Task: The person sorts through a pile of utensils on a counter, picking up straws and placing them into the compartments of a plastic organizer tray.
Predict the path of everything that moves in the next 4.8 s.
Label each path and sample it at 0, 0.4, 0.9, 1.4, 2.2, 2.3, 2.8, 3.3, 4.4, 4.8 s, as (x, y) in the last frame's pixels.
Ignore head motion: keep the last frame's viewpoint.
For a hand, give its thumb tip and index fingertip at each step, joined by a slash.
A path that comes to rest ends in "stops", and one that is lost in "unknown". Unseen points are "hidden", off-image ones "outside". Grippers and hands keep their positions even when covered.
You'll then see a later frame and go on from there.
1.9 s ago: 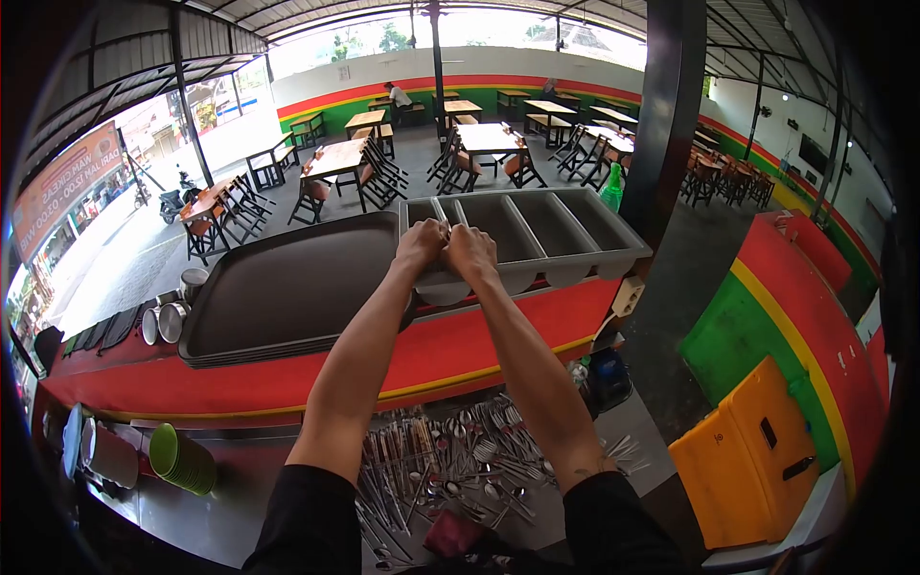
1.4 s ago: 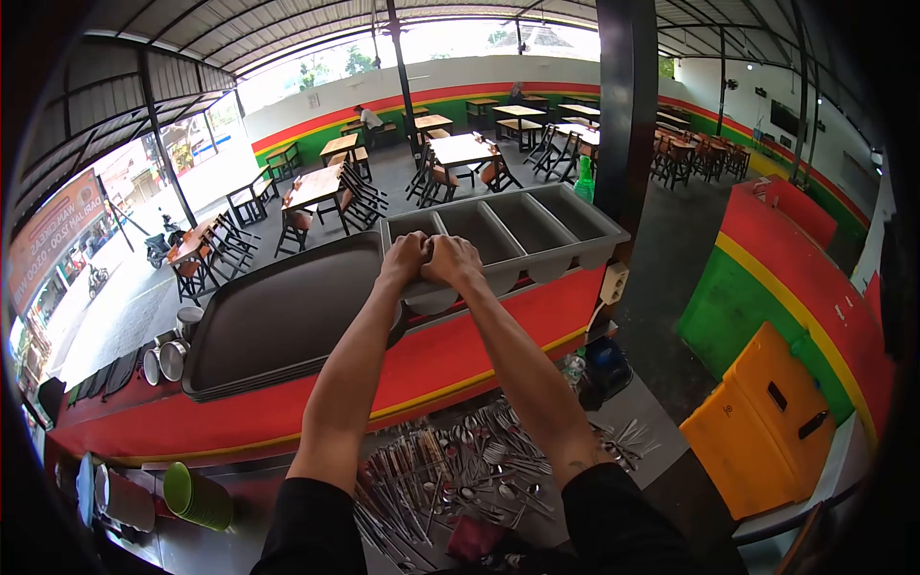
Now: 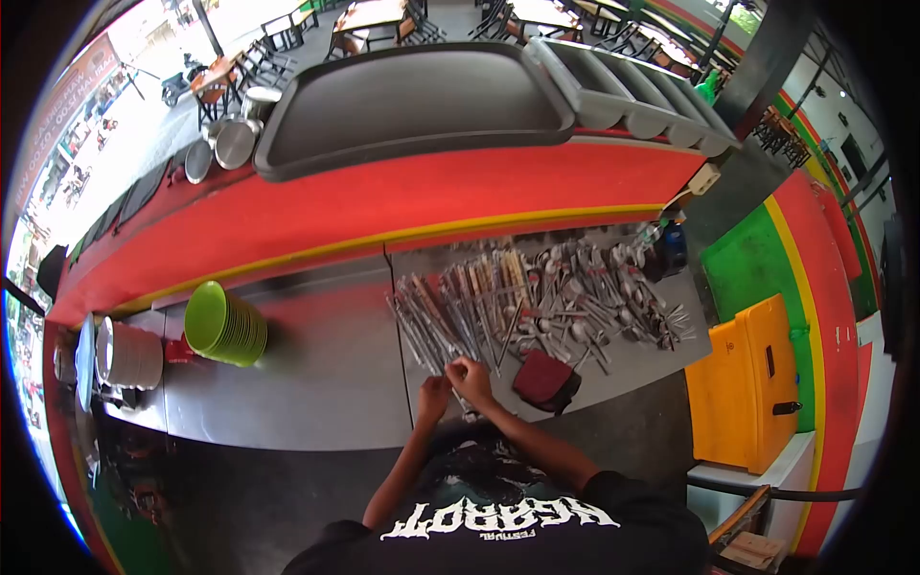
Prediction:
bunch of metal straws: hidden hidden (414, 347) (410, 351) (422, 341) (430, 340) (441, 362) (493, 354) (642, 69) (597, 54)
left hand: (443, 379)/(443, 381) (412, 349)/(403, 349) (413, 342)/(408, 342) (410, 345)/(406, 344) (422, 340)/(423, 340) (429, 342)/(430, 340) (422, 327)/(438, 325) (469, 319)/(486, 336) (655, 53)/(648, 62) (601, 48)/(580, 56)
right hand: (447, 366)/(453, 367) (438, 370)/(444, 361) (421, 374)/(427, 360) (410, 366)/(416, 355) (430, 350)/(428, 347) (437, 348)/(434, 347) (461, 382)/(454, 385) (515, 361)/(498, 360) (647, 114)/(638, 121) (606, 75)/(606, 81)

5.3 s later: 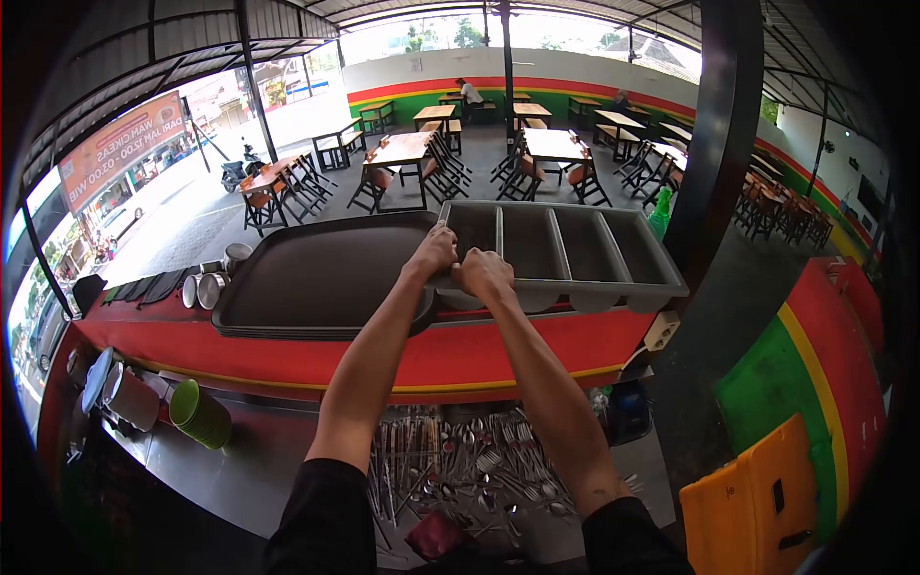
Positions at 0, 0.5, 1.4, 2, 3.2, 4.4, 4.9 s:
left hand: (457, 254)/(454, 246) (455, 263)/(455, 245) (388, 541)/(391, 538) (333, 484)/(325, 480) (327, 493)/(327, 494) (329, 490)/(330, 494) (337, 497)/(338, 502)
right hand: (455, 268)/(472, 268) (460, 265)/(470, 265) (425, 542)/(427, 538) (339, 531)/(344, 525) (338, 526)/(341, 522) (350, 527)/(353, 523) (346, 509)/(344, 513)

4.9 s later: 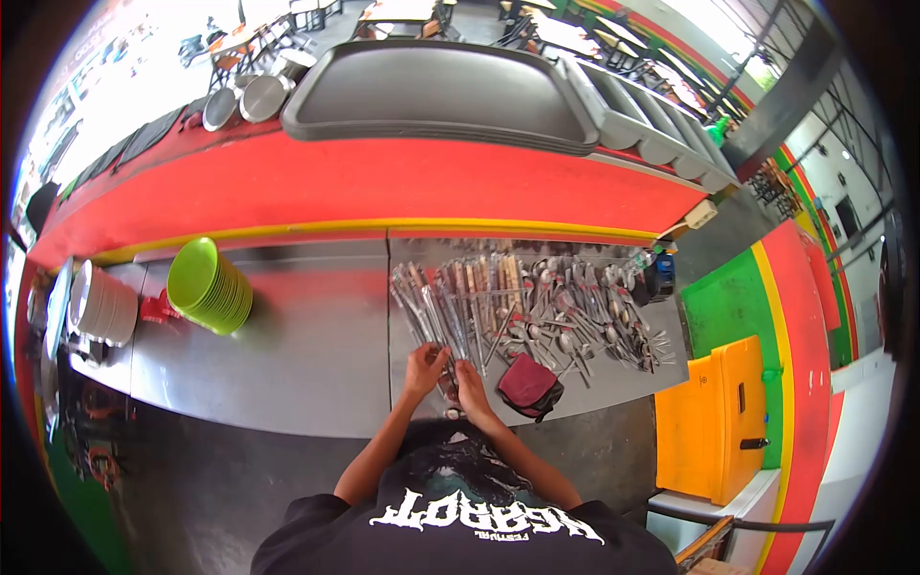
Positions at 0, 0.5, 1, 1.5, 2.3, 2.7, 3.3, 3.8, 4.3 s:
bunch of metal straws: (438, 356) (462, 344) (489, 343) (557, 276) (641, 82) (607, 80) hidden hidden hidden
left hand: (448, 349)/(443, 356) (455, 295)/(450, 286) (485, 301)/(496, 310) (565, 276)/(564, 291) (644, 70)/(622, 78) (610, 89)/(587, 79) (615, 85)/(590, 76) (666, 108)/(650, 97) (421, 396)/(423, 398)
right hand: (459, 362)/(449, 368) (476, 376)/(466, 388) (503, 375)/(493, 381) (557, 331)/(539, 342) (649, 108)/(640, 117) (621, 111)/(620, 112) (630, 109)/(626, 110) (659, 116)/(658, 113) (547, 341)/(544, 338)

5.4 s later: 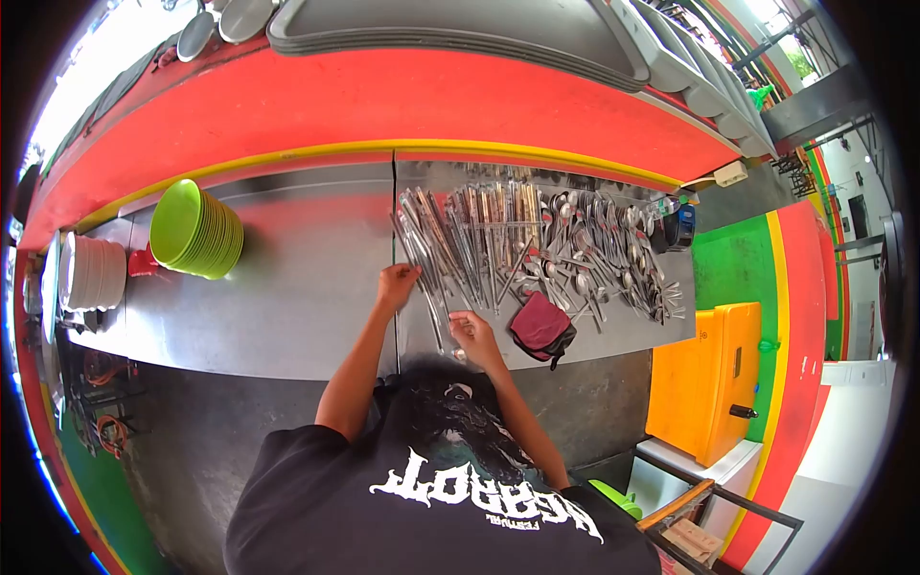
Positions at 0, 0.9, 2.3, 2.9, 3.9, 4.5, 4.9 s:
bunch of metal straws: (427, 295) (445, 294) (519, 302) (569, 256) (719, 20) (679, 36) (673, 48)
left hand: (419, 268)/(412, 276) (450, 282)/(445, 286) (532, 300)/(528, 301) (576, 253)/(572, 273) (724, 28)/(702, 30) (659, 41)/(651, 34) (650, 46)/(650, 34)
right hand: (452, 327)/(453, 317) (455, 308)/(446, 308) (536, 313)/(521, 325) (576, 286)/(557, 289) (723, 62)/(715, 61) (698, 54)/(694, 59) (694, 53)/(692, 58)

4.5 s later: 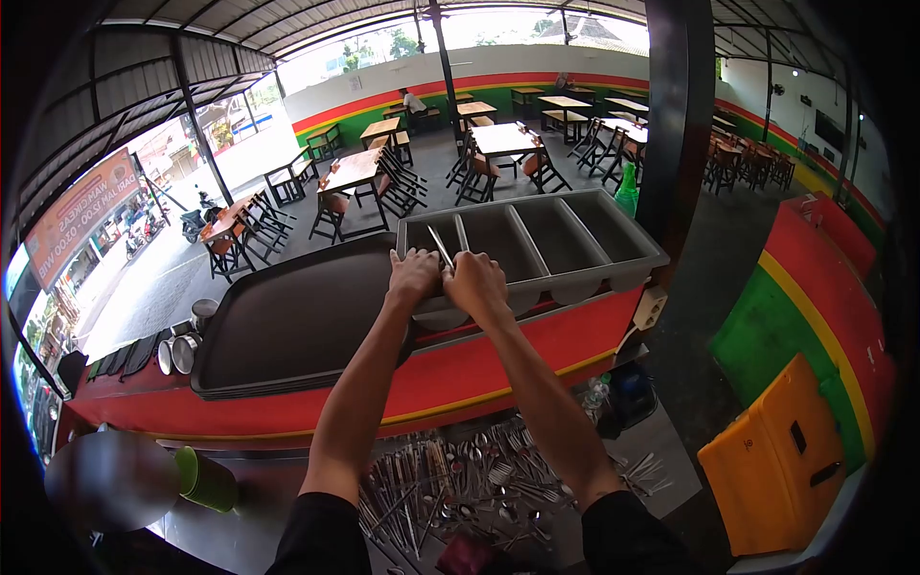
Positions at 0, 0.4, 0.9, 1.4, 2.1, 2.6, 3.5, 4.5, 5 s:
bunch of metal straws: (443, 252) (442, 271) hidden hidden hidden hidden hidden hidden hidden
bunch of metal straws: hidden hidden hidden hidden (355, 535) (355, 538) (359, 540) (357, 526) (449, 486)
left hand: (438, 269)/(435, 262) (432, 281)/(432, 265) (434, 271)/(431, 251) (394, 553)/(398, 547) (352, 523)/(346, 527) (352, 527)/(349, 529) (361, 538)/(358, 541) (332, 493)/(349, 511) (447, 478)/(456, 499)
right hand: (448, 268)/(457, 270) (444, 269)/(456, 271) (445, 281)/(453, 272) (477, 540)/(480, 536) (378, 555)/(385, 549) (362, 553)/(367, 550) (360, 550)/(365, 544) (393, 554)/(389, 547) (459, 518)/(452, 527)

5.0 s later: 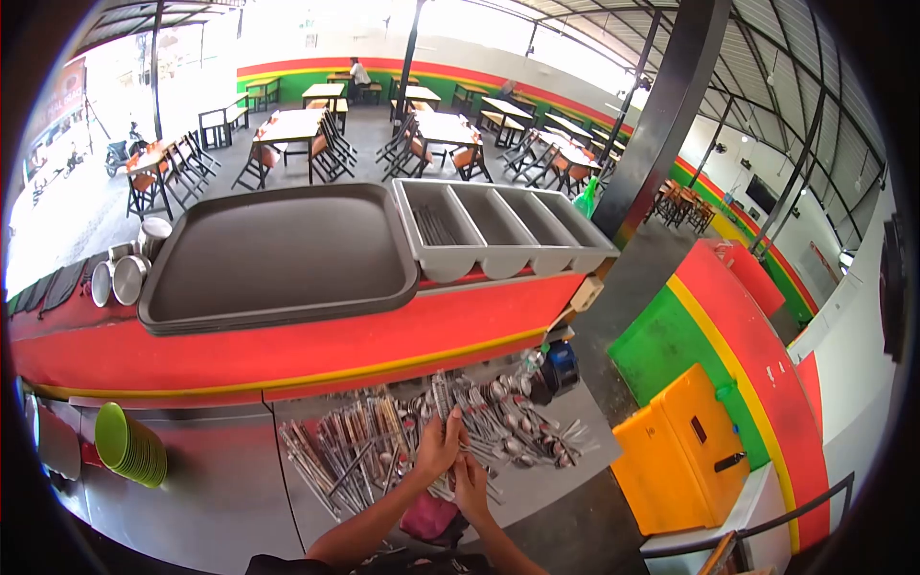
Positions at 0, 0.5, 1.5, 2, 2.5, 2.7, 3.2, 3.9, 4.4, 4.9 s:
bunch of metal straws: (450, 424) (476, 203) (449, 219) hidden hidden hidden hidden hidden hidden hidden
bunch of metal straws: hidden hidden hidden hidden hidden (309, 484) (308, 492) (307, 509) (353, 497) (419, 437)
left hand: (456, 412)/(458, 437) (483, 203)/(463, 221) (447, 212)/(445, 211) (383, 386)/(385, 390) (319, 511)/(312, 511) (312, 480)/(300, 483) (310, 488)/(305, 490) (306, 505)/(315, 506) (359, 500)/(361, 504) (424, 453)/(417, 444)
right hand: (460, 457)/(451, 468) (494, 244)/(488, 238) (458, 223)/(463, 229) (475, 300)/(466, 304) (354, 521)/(356, 517) (328, 511)/(338, 506) (330, 515)/(336, 511) (328, 537)/(323, 540) (375, 527)/(372, 537) (422, 482)/(415, 490)

